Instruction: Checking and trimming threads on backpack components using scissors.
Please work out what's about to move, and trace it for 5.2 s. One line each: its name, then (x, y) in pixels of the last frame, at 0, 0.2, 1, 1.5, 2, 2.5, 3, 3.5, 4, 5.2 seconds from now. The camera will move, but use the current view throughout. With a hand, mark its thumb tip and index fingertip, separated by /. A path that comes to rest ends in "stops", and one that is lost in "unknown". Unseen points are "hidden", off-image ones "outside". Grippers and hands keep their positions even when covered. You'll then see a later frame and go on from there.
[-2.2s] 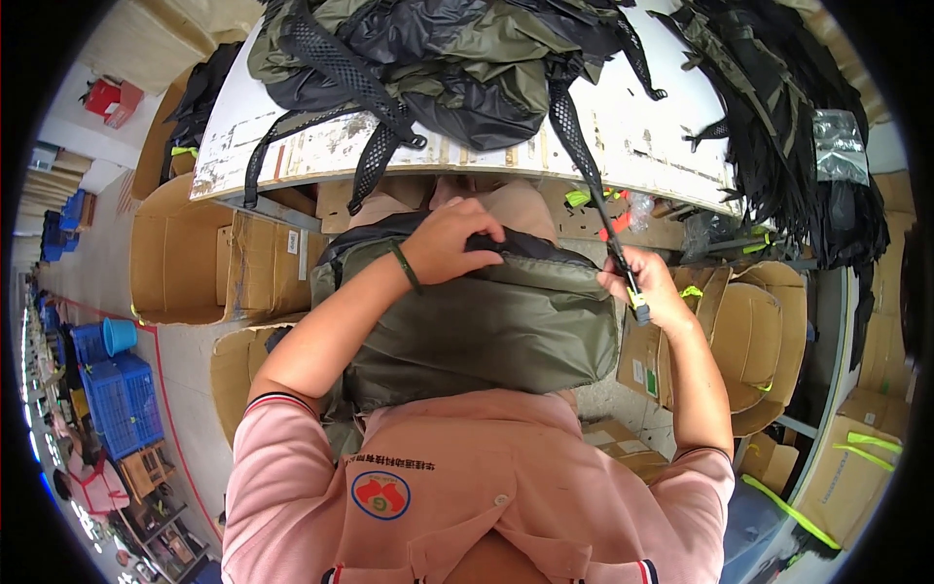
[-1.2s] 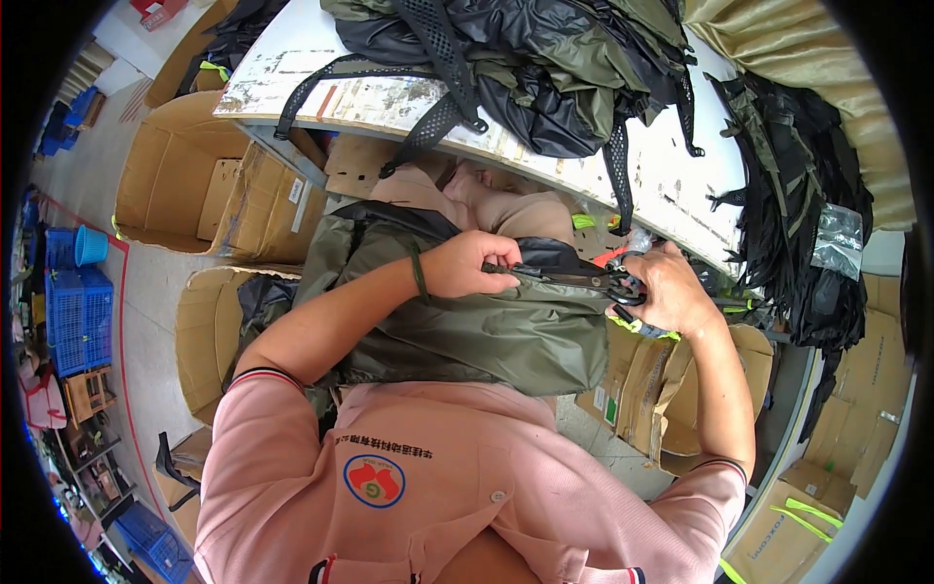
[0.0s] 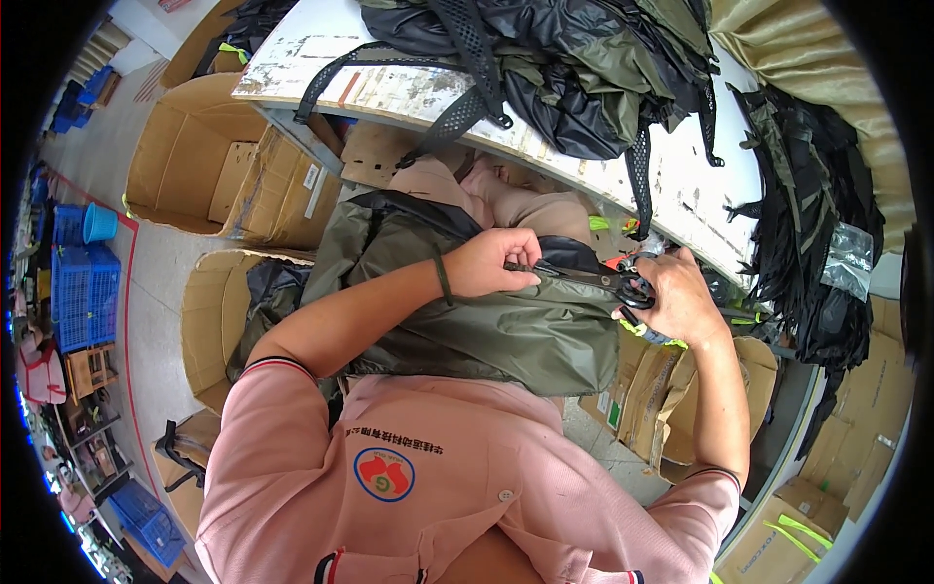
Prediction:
black scissors with neon-wrapped handle: (607, 282) (610, 280) (604, 282) (602, 280) (615, 288) (643, 291) (641, 262) (570, 252) (448, 230) (444, 227)
olive and black backpack body: (474, 321) (472, 321) (472, 321) (470, 321) (456, 312) (465, 300) (465, 302) (424, 316) (403, 325) (415, 320)
left hand: (536, 286)/(533, 269) (536, 287)/(538, 266) (538, 286)/(545, 264) (538, 285)/(551, 261) (513, 256)/(511, 241) (399, 218)/(387, 212) (378, 223)/(379, 221) (380, 255)/(378, 236) (382, 253)/(379, 229) (385, 256)/(390, 239)
right hand: (622, 314)/(649, 288) (626, 314)/(652, 287) (620, 316)/(644, 294) (616, 307)/(636, 287) (623, 306)/(628, 295) (643, 301)/(652, 292) (637, 287)/(643, 270) (559, 277)/(587, 252) (470, 267)/(495, 228) (469, 255)/(488, 223)

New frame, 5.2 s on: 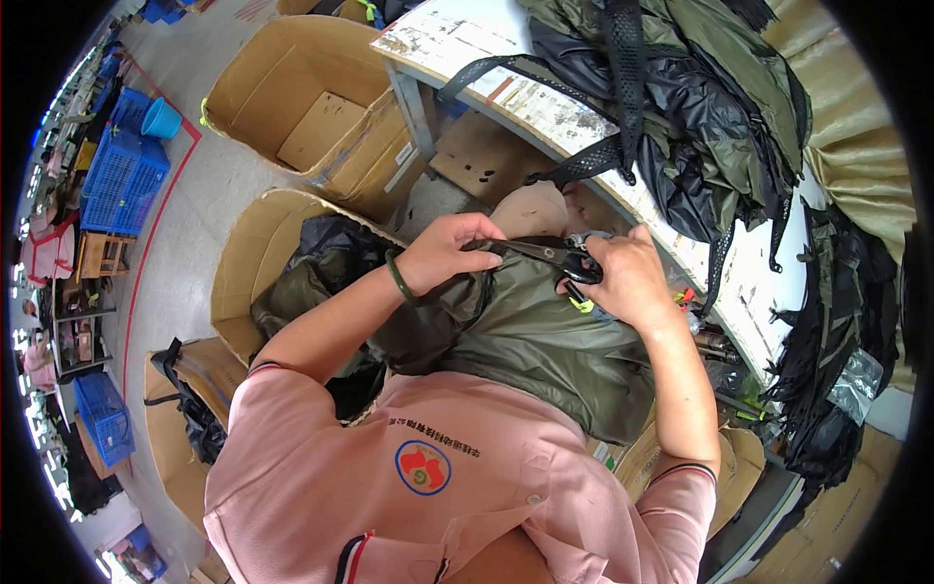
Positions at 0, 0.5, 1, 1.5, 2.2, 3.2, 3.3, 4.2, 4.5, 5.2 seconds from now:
black scissors with neon-wrapped handle: (556, 255) (736, 223) (719, 245) (714, 238) (723, 376) (642, 384) (636, 384) (696, 374) (700, 394) (721, 377)
olive and black backpack body: (514, 333) (429, 270) (366, 266) stops
olive and black backpack body: hidden (710, 46) (710, 46) (740, 71) (721, 217) (707, 231) (700, 231) (553, 319) (561, 330) (565, 331)
left hand: (497, 264)/(505, 250) (278, 368)/(281, 366) (394, 167)/(396, 159) (683, 31)/(676, 23) (747, 319)/(732, 318) (784, 59)/(772, 50) (783, 51)/(769, 40) (363, 287)/(349, 282) (516, 221)/(520, 198) (612, 278)/(621, 264)
right hand: (570, 288)/(596, 266) (717, 213)/(730, 218) (707, 230)/(710, 242) (700, 225)/(705, 237) (696, 377)/(705, 338) (601, 388)/(621, 383) (601, 381)/(620, 378) (678, 384)/(691, 376) (688, 397)/(697, 391) (699, 384)/(711, 381)

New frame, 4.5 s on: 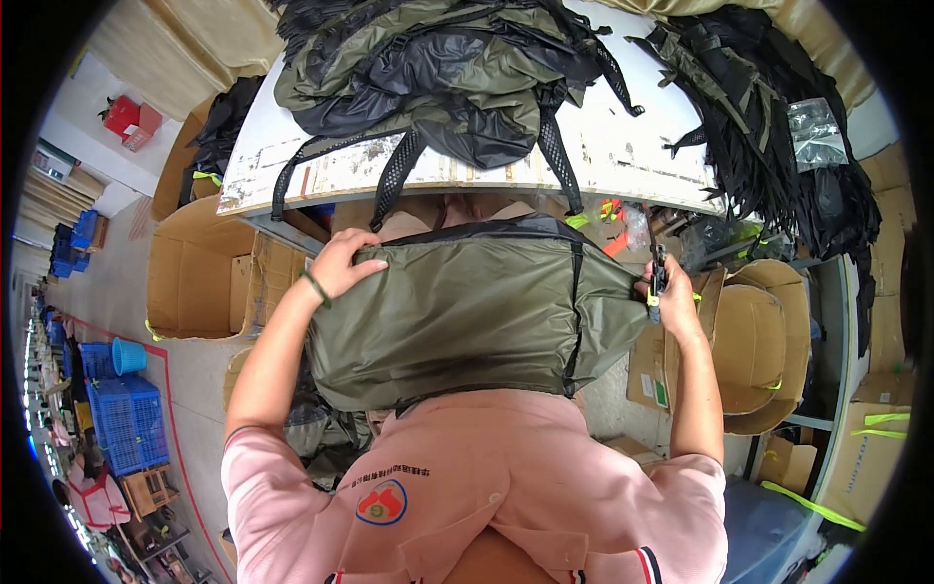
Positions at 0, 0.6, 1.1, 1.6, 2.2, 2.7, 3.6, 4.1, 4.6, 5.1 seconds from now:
black scissors with neon-wrapped handle: (655, 272) (663, 242) (677, 283) (632, 277) (628, 279) (630, 281) (609, 269) (547, 241) (461, 249) (462, 250)
olive and black backpack body: (474, 314) (485, 311) (488, 330) (487, 335) (486, 337) (486, 338) (460, 327) (444, 325) (429, 332) (427, 332)
left hand: (376, 259)/(370, 241) (477, 243)/(477, 227) (586, 298)/(584, 287) (583, 303)/(582, 295) (583, 304)/(581, 297) (584, 306)/(582, 299) (500, 258)/(500, 235) (394, 286)/(397, 271) (387, 293)/(391, 278) (386, 291)/(390, 274)
right hand: (647, 284)/(650, 272) (648, 265)/(657, 253) (658, 302)/(671, 292) (666, 296)/(673, 262) (663, 295)/(666, 262) (663, 294)/(669, 268) (609, 286)/(605, 269) (550, 266)/(564, 236) (484, 272)/(487, 240) (483, 275)/(487, 241)

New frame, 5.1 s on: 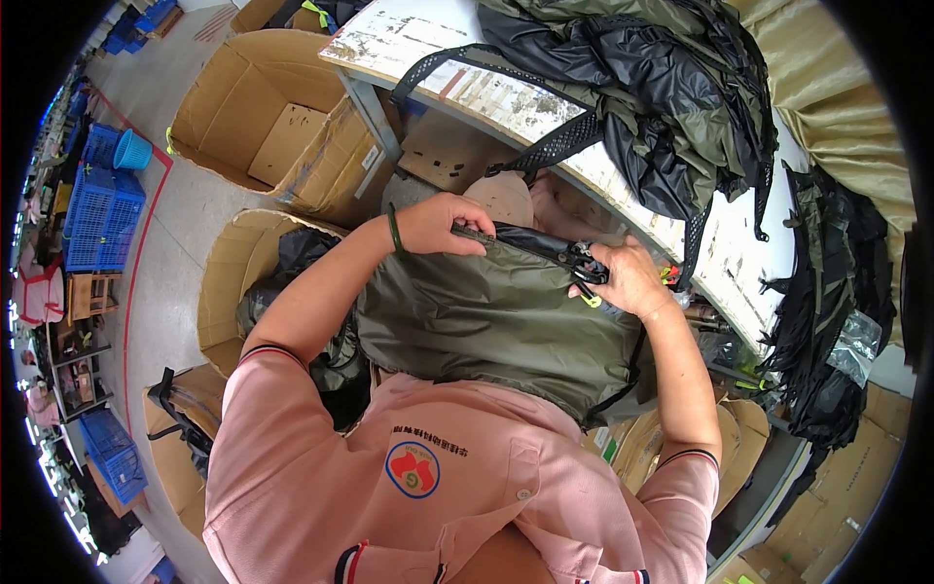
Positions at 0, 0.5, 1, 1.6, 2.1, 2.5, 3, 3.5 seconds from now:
black scissors with neon-wrapped handle: (571, 258) (558, 253) (546, 253) (544, 253) (583, 279) (554, 256) (552, 244) (558, 245)
left hand: (480, 255)/(490, 238) (480, 256)/(490, 239) (481, 257)/(491, 239) (480, 261)/(490, 241) (439, 222)/(454, 204) (464, 236)/(489, 225) (477, 241)/(491, 240) (482, 251)/(495, 247)
right hand: (576, 295)/(597, 266) (568, 291)/(587, 265) (556, 288)/(574, 262) (553, 288)/(569, 263) (567, 304)/(585, 304) (553, 294)/(587, 265) (561, 284)/(596, 251) (576, 282)/(605, 249)

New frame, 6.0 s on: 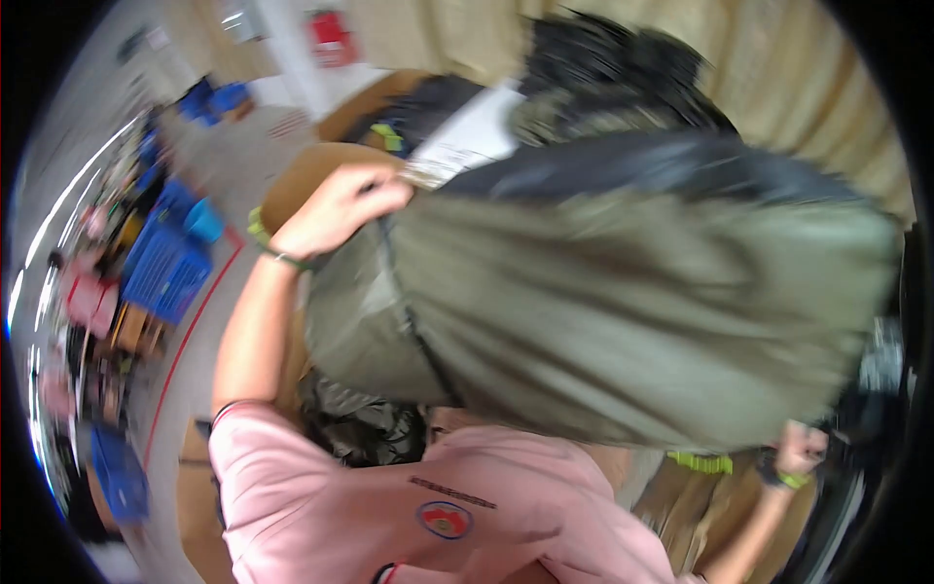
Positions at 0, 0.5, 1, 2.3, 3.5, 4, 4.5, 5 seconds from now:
black scissors with neon-wrapped handle: (800, 456) (634, 491) (698, 443) (697, 423) (700, 411) (672, 386) stops
olive and black backpack body: (598, 292) (601, 399) (634, 412) (600, 410) (574, 403) (568, 402) stops
left hand: (409, 200)/(390, 211) (659, 371)/(673, 353) (659, 404)/(684, 394) (659, 415)/(677, 409) (617, 378)/(619, 377) stops
right hand: (800, 422)/(805, 420) (621, 498)/(627, 497) (686, 467)/(710, 461) (694, 451)/(719, 441) (690, 422)/(709, 417) (680, 411)/(700, 388) (677, 409)/(696, 390) (674, 413)/(691, 391)

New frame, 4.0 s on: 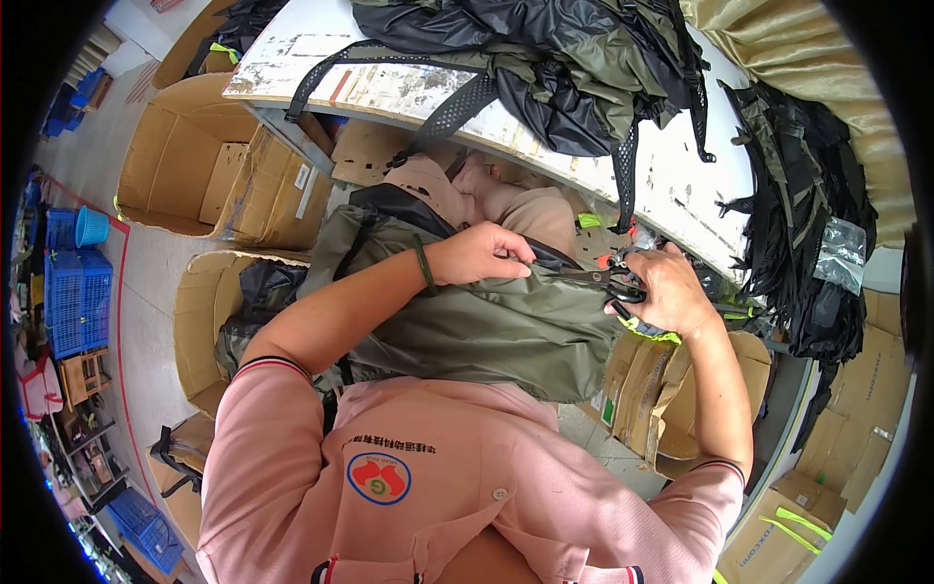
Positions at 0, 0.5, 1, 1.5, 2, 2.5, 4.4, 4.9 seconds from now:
black scissors with neon-wrapped handle: (601, 279) (601, 281) (596, 281) (630, 290) (639, 275) (452, 221) (649, 129) (637, 166)
olive and black backpack body: (467, 321) (464, 324) (460, 325) (456, 314) (445, 298) (390, 318) (262, 335) (276, 327)
left hand: (527, 277)/(533, 271) (529, 277)/(535, 270) (530, 278)/(534, 274) (476, 264)/(472, 241) (385, 222)/(375, 216) (368, 237)/(368, 230) (237, 404)/(244, 396) (353, 54)/(346, 30)
right hand: (616, 312)/(639, 282) (612, 310)/(634, 285) (608, 313)/(627, 283) (630, 308)/(649, 297) (638, 290)/(651, 280) (470, 264)/(501, 227) (615, 124)/(629, 135) (605, 159)/(613, 172)

